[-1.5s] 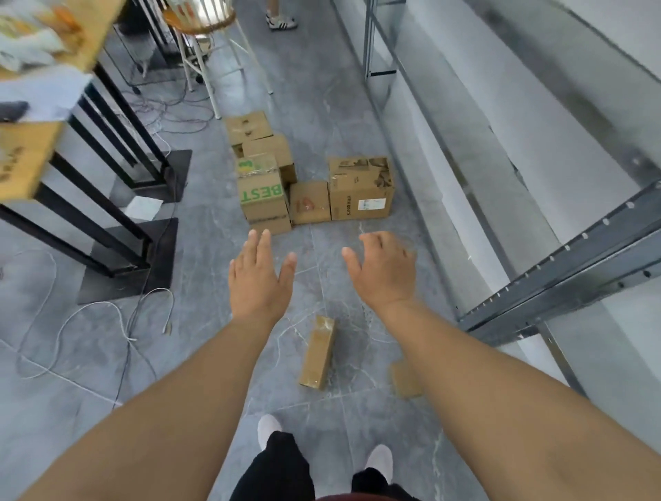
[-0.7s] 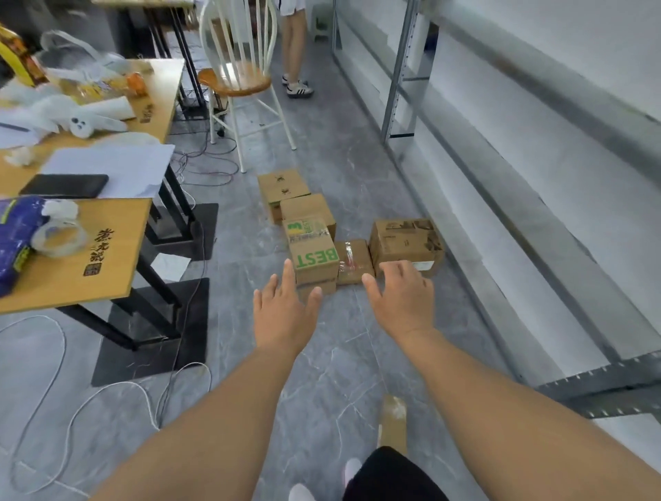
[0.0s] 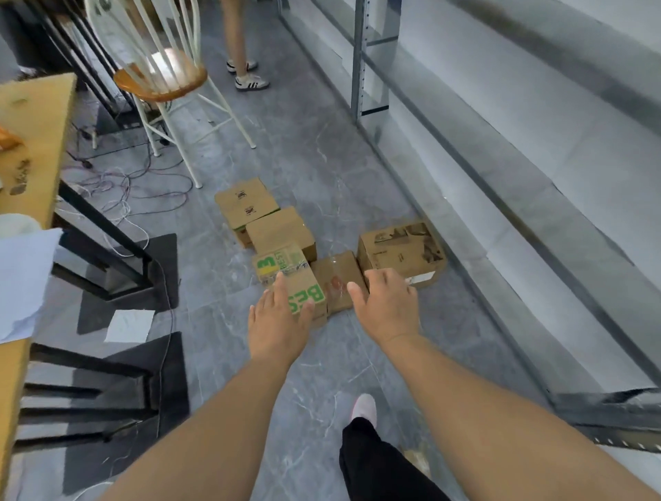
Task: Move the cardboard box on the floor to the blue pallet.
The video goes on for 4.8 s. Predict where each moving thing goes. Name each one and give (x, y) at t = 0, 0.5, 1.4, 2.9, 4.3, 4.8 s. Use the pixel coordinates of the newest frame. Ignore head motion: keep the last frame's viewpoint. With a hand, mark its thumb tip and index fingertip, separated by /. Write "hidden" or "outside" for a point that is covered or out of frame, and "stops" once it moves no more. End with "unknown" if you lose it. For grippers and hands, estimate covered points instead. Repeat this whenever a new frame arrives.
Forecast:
cardboard box with green BEST print and blue-lettered tape: (291, 282) (291, 282) (291, 282) (275, 302) (603, 479) outside
left hand: (307, 295)/(275, 268) (277, 250)/(253, 236) (278, 274)/(267, 269) (248, 306)/(241, 300) (537, 443)/(543, 408) outside
right hand: (352, 283)/(367, 274) (318, 232)/(331, 230) (315, 272)/(321, 276) (306, 285)/(313, 287) outside outside

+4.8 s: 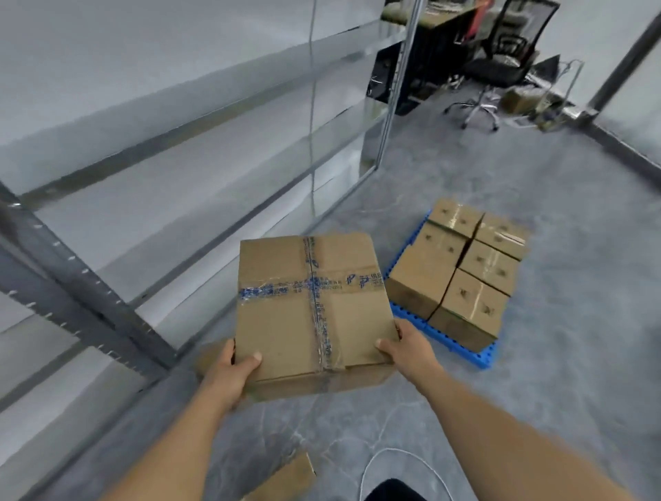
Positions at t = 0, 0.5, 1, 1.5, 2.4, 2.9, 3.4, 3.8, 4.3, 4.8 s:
cardboard box with green BEST print and blue-lettered tape: (314, 310) (435, 250) (495, 216) (496, 225) (441, 261) (438, 259) (437, 259) (440, 259) (435, 259) (438, 248)
left hand: (259, 351)/(246, 335) (387, 259)/(377, 246) (452, 225)/(440, 216) (458, 226)/(455, 218) (415, 250)/(417, 245) (412, 248)/(414, 243) (411, 249)/(412, 243) (414, 249)/(417, 243) (409, 249)/(413, 242) (416, 244)/(404, 234)
right hand: (376, 338)/(384, 323) (480, 293)/(491, 289) (529, 255)/(535, 255) (525, 259)/(533, 255) (466, 279)/(474, 277) (464, 274)/(471, 271) (463, 274)/(470, 270) (466, 275)/(471, 272) (463, 274)/(469, 271) (463, 269)/(473, 268)

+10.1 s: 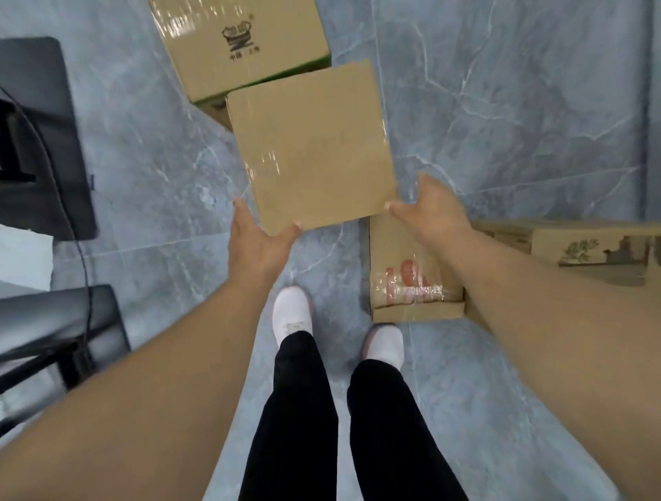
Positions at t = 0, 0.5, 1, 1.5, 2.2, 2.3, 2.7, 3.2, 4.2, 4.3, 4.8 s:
plain brown cardboard box: (312, 147) (308, 147) (380, 163) outside hidden hidden hidden outside outside outside outside
left hand: (297, 217)/(232, 193) (292, 217)/(259, 203) (328, 293)/(256, 205) unknown
right hand: (384, 202)/(406, 187) (376, 202)/(383, 187) (539, 282)/(547, 225) unknown

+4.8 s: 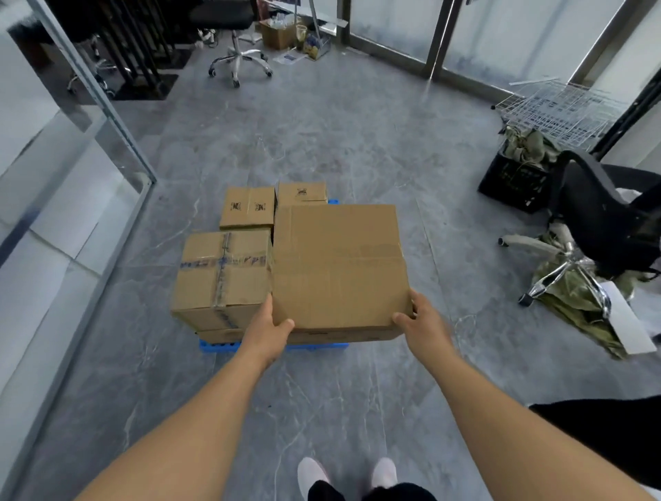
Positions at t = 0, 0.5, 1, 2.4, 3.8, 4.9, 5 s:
plain brown cardboard box: (341, 270) (313, 241) (302, 263) (304, 272) (314, 252) (287, 156) (277, 153)
left hand: (290, 316)/(266, 292) (280, 275)/(264, 259) (270, 291)/(260, 275) (269, 302)/(264, 285) (283, 285)/(272, 273) (255, 186)/(242, 176) (247, 184)/(235, 173)
right hand: (395, 313)/(401, 287) (353, 265)/(355, 252) (335, 288)/(338, 275) (335, 295)/(337, 289) (356, 271)/(356, 261) (325, 177)/(326, 168) (315, 174)/(317, 166)

